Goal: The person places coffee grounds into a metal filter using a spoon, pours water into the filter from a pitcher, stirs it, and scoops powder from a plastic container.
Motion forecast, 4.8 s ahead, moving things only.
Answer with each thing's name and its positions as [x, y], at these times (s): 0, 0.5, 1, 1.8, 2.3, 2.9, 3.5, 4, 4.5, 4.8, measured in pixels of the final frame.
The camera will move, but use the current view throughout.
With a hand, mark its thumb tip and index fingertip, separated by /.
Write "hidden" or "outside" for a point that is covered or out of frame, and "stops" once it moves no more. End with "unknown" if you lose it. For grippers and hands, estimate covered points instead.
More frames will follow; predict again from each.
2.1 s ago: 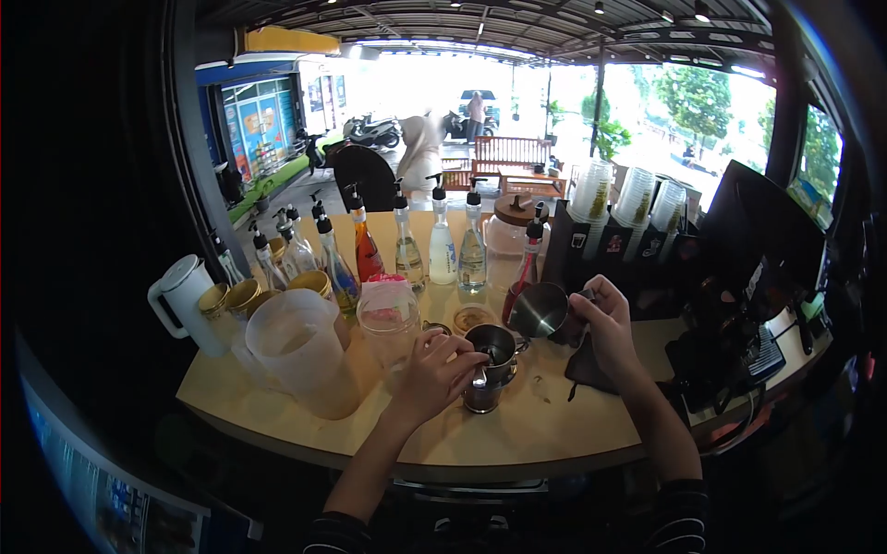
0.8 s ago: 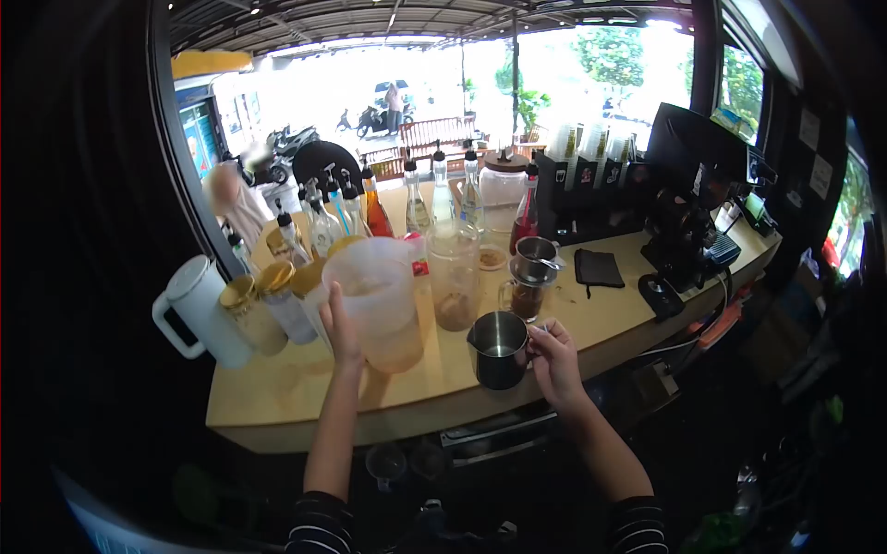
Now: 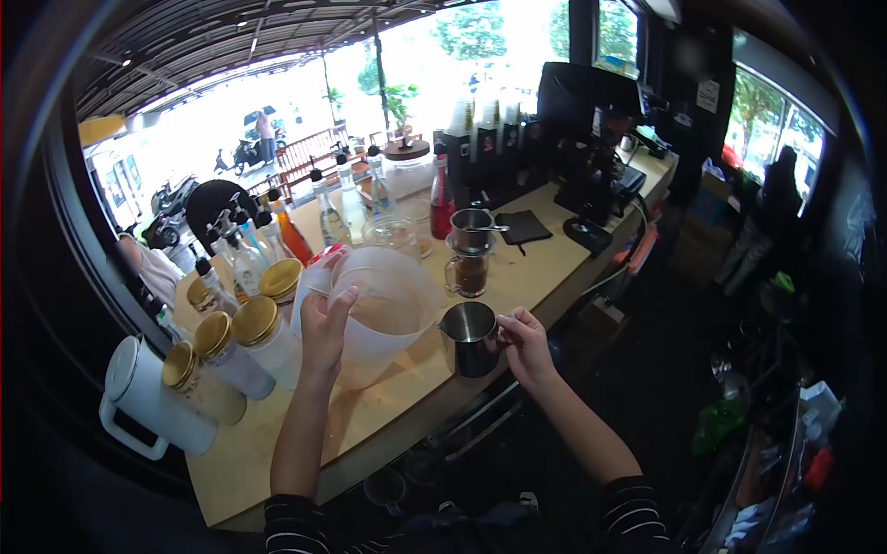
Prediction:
small steel pitcher: [471, 339] [497, 340] [499, 340] [501, 345] [498, 345] [500, 343] [488, 335] [514, 296] [546, 240] [532, 212]
large translucent plastic jug: [371, 313] [411, 308] [410, 304] [416, 301] [414, 301] [412, 302] [373, 305] [342, 308] [352, 303] [348, 299]
left hand: [348, 289]/[338, 254] [407, 298]/[396, 248] [413, 300]/[403, 247] [419, 300]/[408, 247] unknown
right hand: [499, 315]/[512, 320] [523, 322]/[529, 327] [526, 324]/[533, 330] [526, 330]/[534, 334] [523, 331]/[531, 334] [527, 330]/[537, 334] [520, 319]/[526, 323] [544, 278]/[550, 281] [564, 220]/[572, 222] [551, 194]/[556, 196]

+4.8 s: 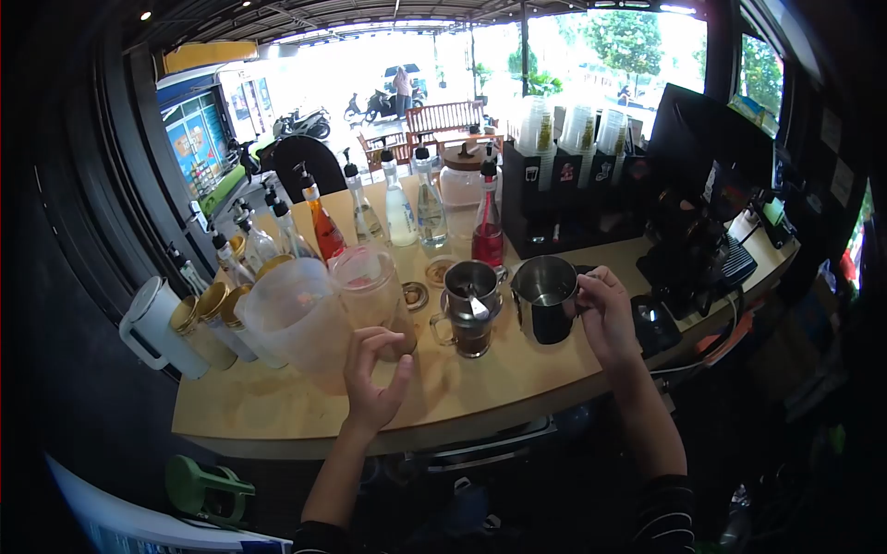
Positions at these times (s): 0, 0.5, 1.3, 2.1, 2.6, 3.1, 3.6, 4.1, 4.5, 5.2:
small steel pitcher: [545, 298] [507, 167] [535, 112] [517, 114] [516, 104] [517, 147] [522, 233] [532, 214] stops
metal spoon: [475, 302] [474, 297] [445, 276] [445, 272] [441, 274] [442, 276] [448, 277] [475, 284] [487, 280] [494, 275]
left hand: [405, 360]/[393, 339] [476, 311]/[479, 289] [436, 280]/[437, 270] [437, 279]/[438, 269] [435, 279]/[435, 268] [436, 282]/[437, 272] [443, 286]/[447, 270] [471, 294]/[473, 272] [492, 304]/[476, 282] [502, 300]/[452, 268]
right hand: [584, 281]/[589, 287] [568, 220]/[578, 223] [509, 210]/[523, 198] [499, 207]/[514, 200] [519, 212]/[533, 201] [530, 207]/[543, 205] [523, 259]/[532, 263] [528, 264]/[530, 253] [504, 288]/[496, 271] [502, 288]/[496, 271]

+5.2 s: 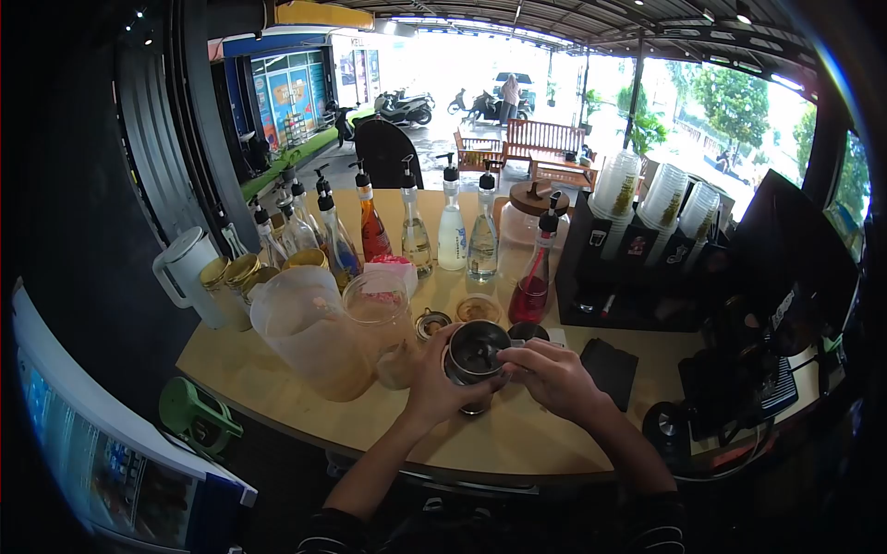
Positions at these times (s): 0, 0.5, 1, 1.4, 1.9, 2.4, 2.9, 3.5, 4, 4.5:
metal spoon: [499, 359] [503, 346] [500, 354] [502, 352] [498, 356] [504, 351] [496, 345] [514, 332] [600, 338] [553, 391]
metal coffee filter: [477, 352] [480, 342] [480, 335] [481, 335] [481, 337] [480, 344] [475, 344] [476, 337] [473, 328] [472, 324]
left hand: [503, 382]/[466, 328] [496, 376]/[470, 315] [496, 370]/[463, 309] [495, 370]/[464, 309] [493, 373]/[465, 310] [488, 378]/[467, 314] [475, 381]/[471, 315] [480, 375]/[471, 308] [485, 357]/[459, 298] [489, 352]/[460, 298]
right hand: [504, 374]/[503, 355] [507, 366]/[505, 350] [496, 370]/[492, 354] [499, 369]/[496, 353] [498, 377]/[495, 361] [514, 354]/[505, 353] [506, 347]/[500, 345] [516, 332]/[510, 337] [614, 329]/[601, 332] [547, 407]/[547, 401]

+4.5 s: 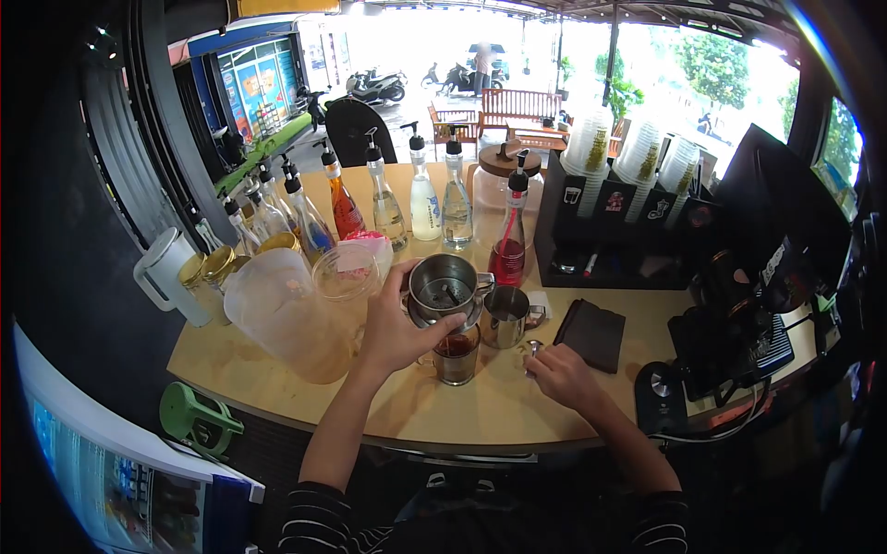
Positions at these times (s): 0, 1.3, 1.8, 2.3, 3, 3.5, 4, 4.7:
small steel pitcher: [504, 317] [505, 314] [524, 279] [514, 268] [505, 251] [517, 247] [510, 295] [498, 308]
metal spoon: [532, 355] [516, 369] stops
left hand: [461, 318]/[427, 264] [452, 333]/[437, 270] [461, 327]/[445, 272] [460, 320]/[446, 270] [462, 334]/[434, 275] [461, 329]/[423, 271] [456, 326]/[419, 274] [456, 332]/[419, 277]
right hand: [531, 373]/[530, 366] [535, 307]/[534, 314] [567, 257]/[576, 268] [531, 252]/[557, 250] [517, 233]/[547, 232] [544, 216]/[558, 224] [527, 275]/[538, 282] [526, 295]/[524, 300]

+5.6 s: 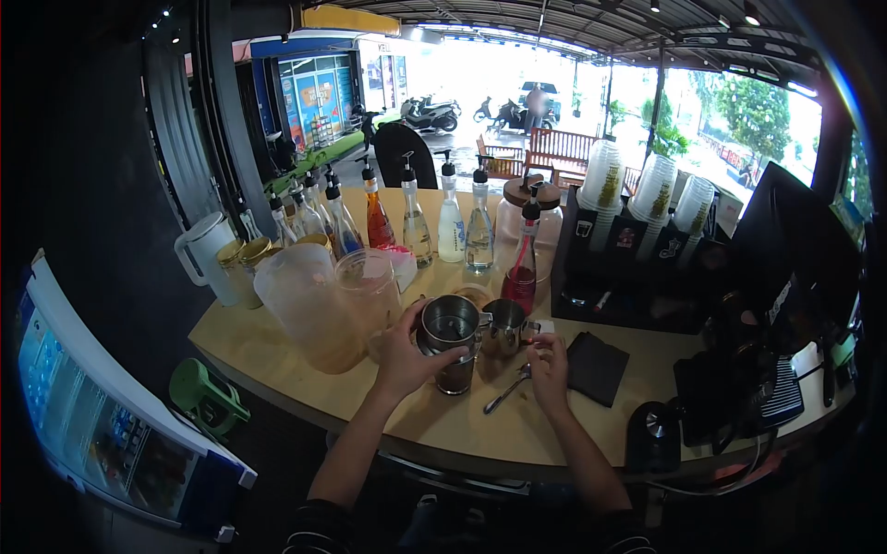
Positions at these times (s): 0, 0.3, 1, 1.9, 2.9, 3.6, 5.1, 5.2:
clear jar of brown powder: [373, 301] [373, 301] [383, 296] [394, 356] [388, 365] [387, 362] [385, 320] [383, 321]
left hand: [462, 351]/[435, 305] [465, 354]/[428, 304] [409, 326]/[348, 307] [409, 382]/[350, 334] [412, 390]/[348, 338] [406, 383]/[348, 339] [407, 355]/[357, 321] [407, 355]/[356, 321]
right hand: [529, 350]/[534, 341] [521, 358]/[526, 349] [513, 364]/[517, 356] [384, 380]/[379, 373] [389, 380]/[383, 363] [381, 378]/[380, 365] [523, 308]/[518, 297] [535, 315]/[527, 304]

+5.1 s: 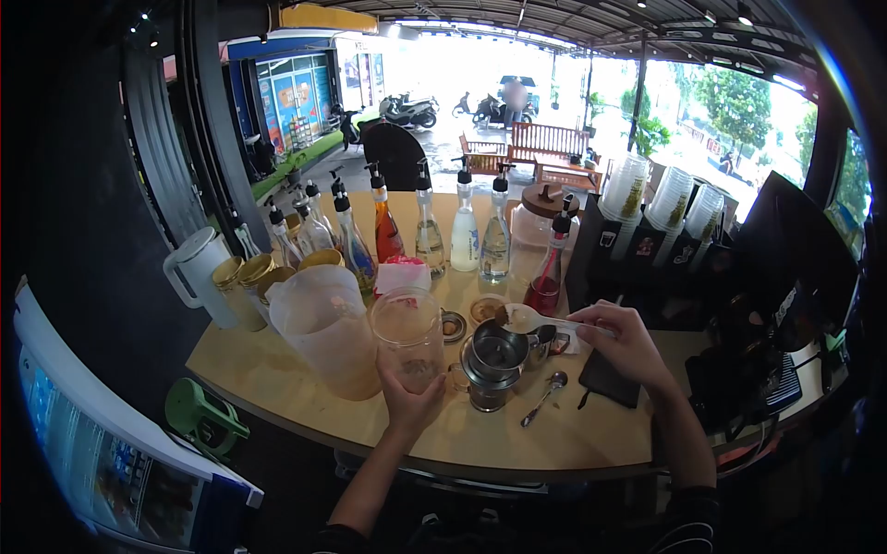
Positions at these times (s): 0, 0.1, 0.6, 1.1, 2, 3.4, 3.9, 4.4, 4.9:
white plastic scoop: [534, 320] [540, 324] [540, 327] [531, 320] [537, 333] [528, 330] [514, 322] [433, 311] hidden
left hand: [443, 378]/[384, 346] [443, 378]/[384, 345] [442, 378]/[384, 345] [442, 378]/[384, 345] [443, 377]/[385, 345] [444, 378]/[384, 347] [443, 380]/[385, 350] [440, 379]/[391, 346] [435, 397]/[385, 367]
right hand: [578, 332]/[570, 319] [587, 337]/[577, 325] [583, 341]/[578, 327] [572, 338]/[566, 324] [580, 356]/[575, 342] [576, 360]/[567, 341] [565, 355]/[553, 337] [473, 301]/[447, 282] [562, 344]/[562, 331]

